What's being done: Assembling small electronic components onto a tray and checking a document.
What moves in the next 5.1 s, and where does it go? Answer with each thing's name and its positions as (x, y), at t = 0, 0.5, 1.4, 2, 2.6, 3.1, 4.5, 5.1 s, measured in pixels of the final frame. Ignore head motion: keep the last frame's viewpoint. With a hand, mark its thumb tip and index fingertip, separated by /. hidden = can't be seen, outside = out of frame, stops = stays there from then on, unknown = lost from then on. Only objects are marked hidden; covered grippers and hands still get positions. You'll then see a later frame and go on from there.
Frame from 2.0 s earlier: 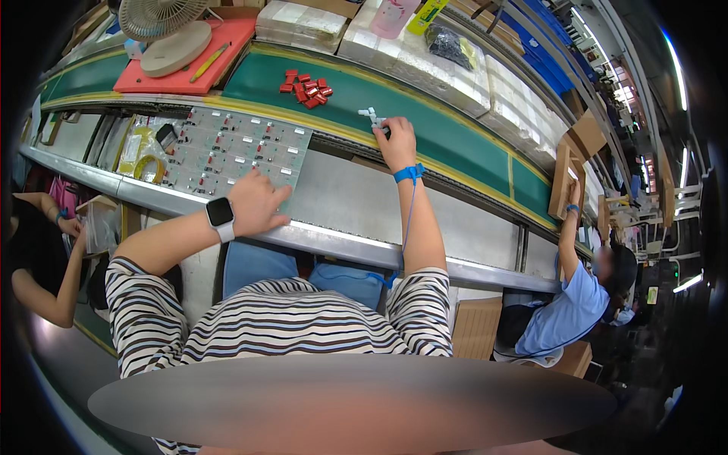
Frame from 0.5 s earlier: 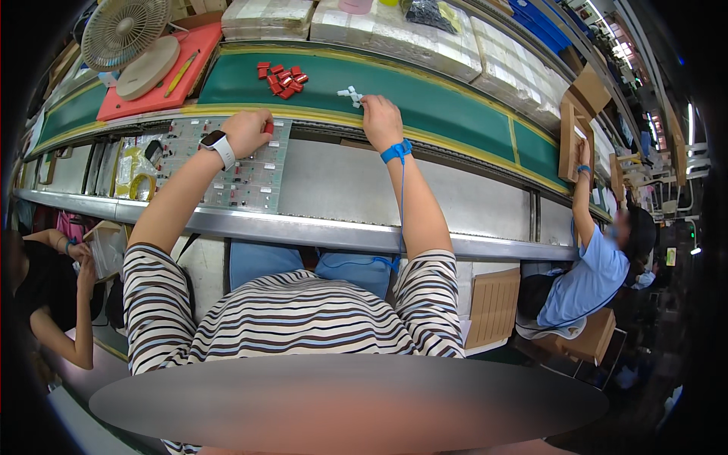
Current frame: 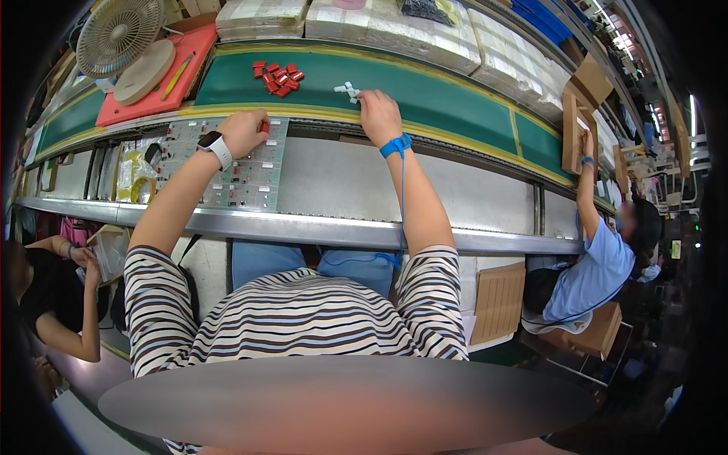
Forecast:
red capacitor: hidden hidden hidden (271, 92) (258, 162) (260, 150) stops
small white connector: hidden (354, 99) (282, 133) (281, 137) hidden hidden hidden hidden
left hand: (263, 135)/(263, 125) (262, 134)/(263, 127) (269, 89)/(275, 79) (270, 103)/(272, 89) (256, 168)/(259, 152) (260, 155)/(258, 146) stops
right hand: (364, 99)/(362, 97) (358, 101)/(357, 97) (287, 136)/(286, 131) (286, 139)/(283, 135) (367, 97)/(368, 90) stops

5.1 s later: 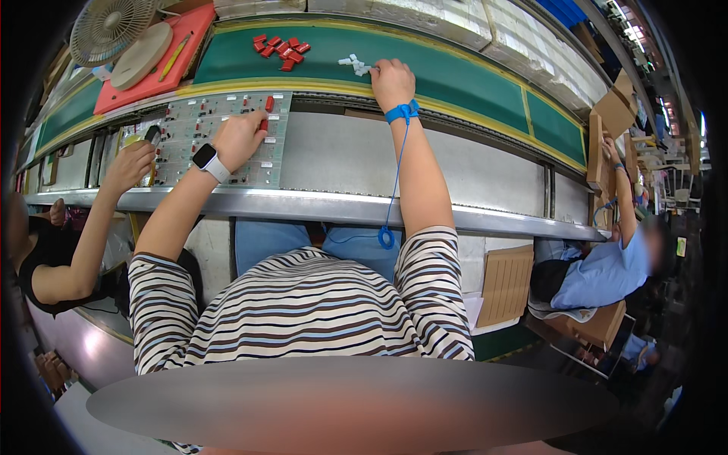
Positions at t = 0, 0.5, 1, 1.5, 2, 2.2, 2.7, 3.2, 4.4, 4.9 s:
red capacitor: hidden hidden hidden hidden hidden hidden (265, 48) (249, 128) (259, 148) (259, 149)
small white connector: hidden hidden hidden hidden (303, 106) (293, 116) (283, 126) hidden hidden hidden
left hand: (263, 131)/(263, 119) (263, 131)/(265, 117) (266, 130)/(263, 120) (263, 133)/(263, 127) (261, 76)/(263, 67) (270, 51)/(268, 44) (268, 57)/(266, 47) (252, 139)/(253, 118) (259, 158)/(255, 144) (256, 157)/(251, 146)
right hand: (372, 70)/(377, 69) (371, 70)/(376, 69) (371, 70)/(375, 69) (368, 63)/(369, 63) (306, 108)/(305, 102) (298, 118)/(298, 111) (287, 132)/(287, 126) (324, 87)/(318, 79) (364, 73)/(364, 70) (362, 72)/(362, 70)

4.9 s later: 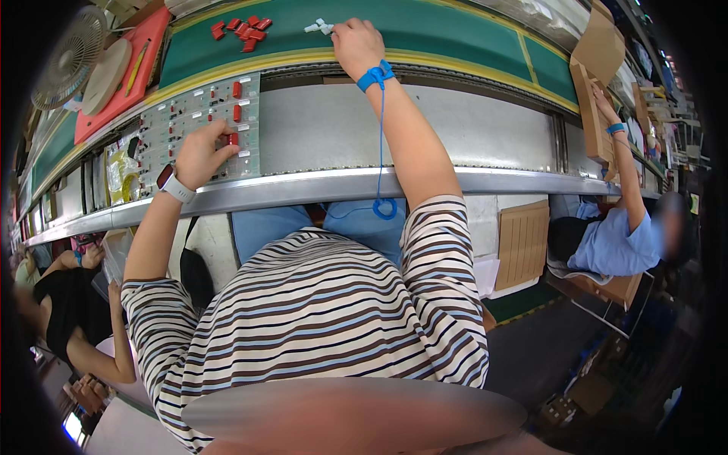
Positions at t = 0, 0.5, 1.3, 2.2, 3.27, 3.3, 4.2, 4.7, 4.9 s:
red capacitor: (233, 139) (232, 140) hidden (265, 135) stops
red capacitor: hidden hidden hidden hidden (242, 138) (241, 138) (268, 165) stops
left hand: (234, 147)/(227, 137) (238, 149)/(235, 136) (254, 146)/(246, 136) (249, 37)/(252, 24) (254, 138)/(258, 123) (254, 142)/(258, 128) (270, 170)/(271, 153) stops
right hand: (336, 36)/(336, 34) (337, 36)/(336, 33) (344, 38)/(344, 33) (356, 38)/(357, 33) (305, 130)/(299, 126) (306, 123)/(299, 119) (319, 97)/(318, 91) (311, 134)/(312, 127) (310, 136)/(312, 130)

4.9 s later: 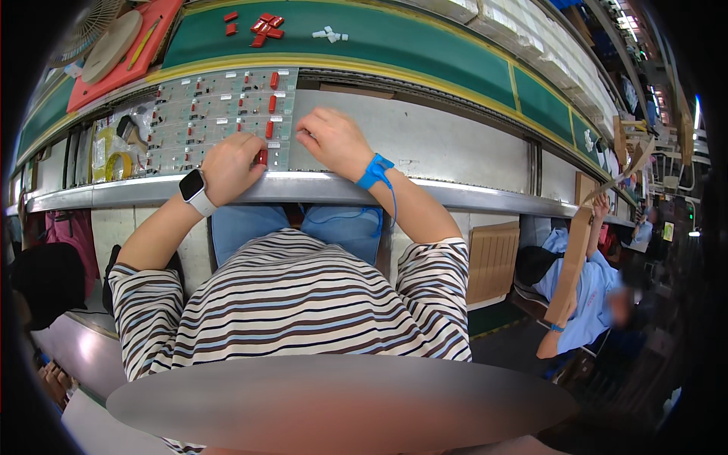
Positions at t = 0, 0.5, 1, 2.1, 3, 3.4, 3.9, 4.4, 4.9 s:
red capacitor: (262, 157) (262, 157) (262, 157) hidden (302, 159) stops
red capacitor: hidden hidden hidden hidden hidden hidden hidden (247, 62) (250, 81)
small white connector: (298, 132) (281, 157) (277, 159) hidden hidden hidden hidden hidden hidden
small white connector: hidden hidden hidden hidden (270, 70) (264, 83) (264, 85) (266, 84) hidden
left hand: (257, 165)/(261, 149) (264, 160)/(263, 155) (259, 166)/(264, 149) (265, 163)/(264, 154) (266, 31)/(260, 22) (258, 37)/(263, 28) (259, 24)/(262, 12) (245, 72)/(250, 55) (246, 89)/(249, 77)
right hand: (301, 137)/(304, 131) (290, 163)/(287, 157) (288, 168)/(286, 165) (335, 43)/(335, 39) (272, 69)/(275, 70) (269, 83)/(270, 81) (270, 86)/(271, 84) (272, 88)/(270, 86) (311, 50)/(313, 43)

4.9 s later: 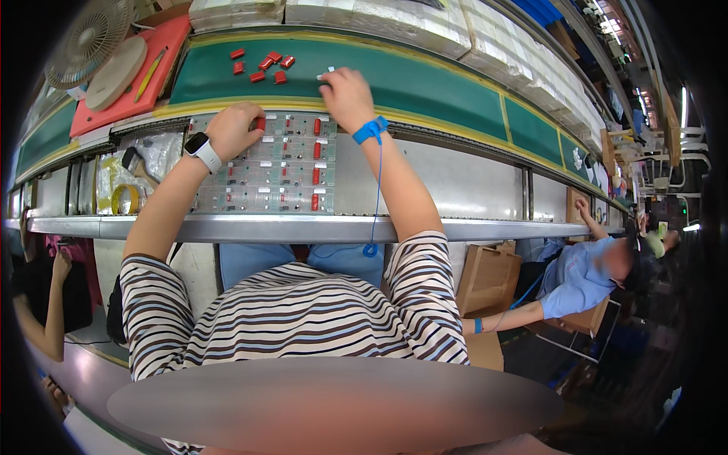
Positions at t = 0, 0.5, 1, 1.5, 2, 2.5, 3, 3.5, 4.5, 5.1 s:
red capacitor: (257, 76) (257, 76) (257, 76) (257, 76) (257, 76) (256, 109) (257, 145) stops
small white connector: hidden hidden hidden hidden (346, 82) (273, 145) (271, 150) hidden hidden hidden
left hand: (257, 131)/(259, 118) (257, 131)/(258, 120) (256, 130)/(256, 121) (257, 129)/(259, 119) (265, 111)/(266, 102) (256, 81)/(261, 72) (251, 150)/(256, 133) stops
right hand: (318, 92)/(320, 85) (340, 84)/(340, 82) (340, 85)/(346, 83) (340, 84)/(346, 84) (350, 88)/(349, 87) (278, 151)/(279, 148) (279, 155)/(276, 151) (345, 86)/(342, 76) (337, 87)/(334, 79) (337, 86)/(334, 79)

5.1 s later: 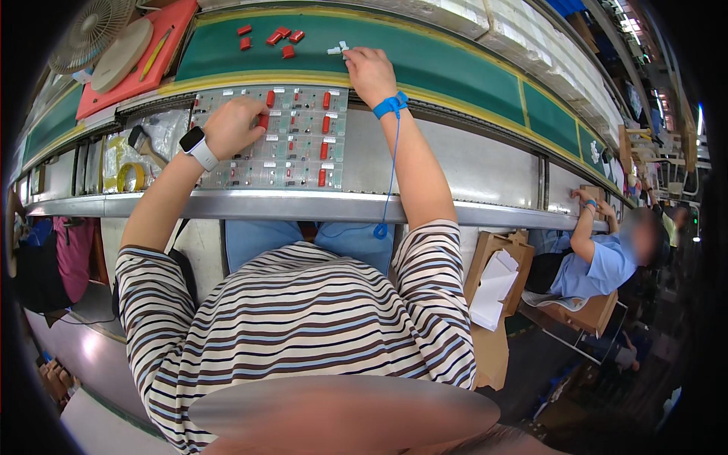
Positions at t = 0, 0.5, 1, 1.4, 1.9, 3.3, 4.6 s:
left hand: (258, 129)/(261, 114) (259, 129)/(263, 115) (260, 130)/(264, 115) (261, 130)/(266, 114) (263, 130)/(269, 113) (260, 130)/(266, 115) (188, 156)/(184, 154)

